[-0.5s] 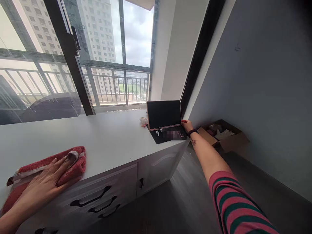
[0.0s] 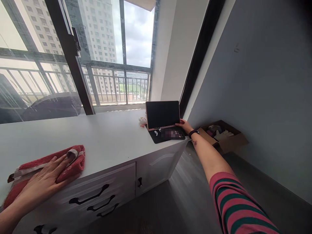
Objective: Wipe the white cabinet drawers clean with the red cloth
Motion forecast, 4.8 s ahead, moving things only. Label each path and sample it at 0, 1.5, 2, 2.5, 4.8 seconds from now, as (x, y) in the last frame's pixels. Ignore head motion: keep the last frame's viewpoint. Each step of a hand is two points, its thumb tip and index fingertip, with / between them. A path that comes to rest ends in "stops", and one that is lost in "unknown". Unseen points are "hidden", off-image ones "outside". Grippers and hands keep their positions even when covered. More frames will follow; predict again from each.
red cloth: (51, 170) (49, 170) (50, 167) (52, 163) (53, 161)
left hand: (72, 174)/(70, 157) (72, 173)/(69, 157) (73, 167)/(69, 153) (77, 163)/(73, 149) (77, 162)/(73, 148)
right hand: (175, 124)/(178, 120) (176, 117)/(175, 120) (179, 116)/(176, 120) (175, 118)/(176, 119) (173, 121)/(176, 119)

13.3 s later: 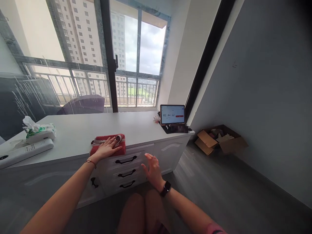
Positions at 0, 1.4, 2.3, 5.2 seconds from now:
red cloth: (108, 144) hidden (109, 144) outside
tablet with black folio case: (173, 116) (173, 117) (174, 116) (176, 126)
white drawer with black handle: (126, 160) (126, 160) (126, 160) (130, 183)
right hand: (144, 164)/(144, 155) (168, 132)/(168, 132) (176, 131)/(190, 125) (177, 217)/(168, 217)

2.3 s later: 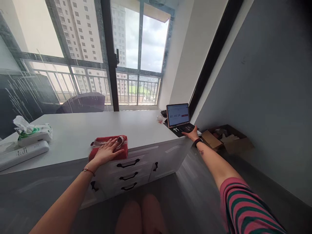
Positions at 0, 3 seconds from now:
red cloth: (109, 147) outside
tablet with black folio case: (179, 116) (185, 128)
white drawer with black handle: (128, 162) (132, 190)
left hand: (123, 150)/(119, 141) (129, 199)/(124, 204)
right hand: (181, 132)/(196, 125) outside/(177, 232)

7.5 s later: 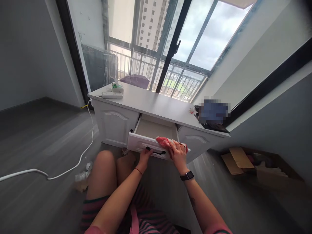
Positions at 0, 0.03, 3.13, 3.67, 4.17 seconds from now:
red cloth: (169, 144) (172, 145) hidden hidden (175, 159)

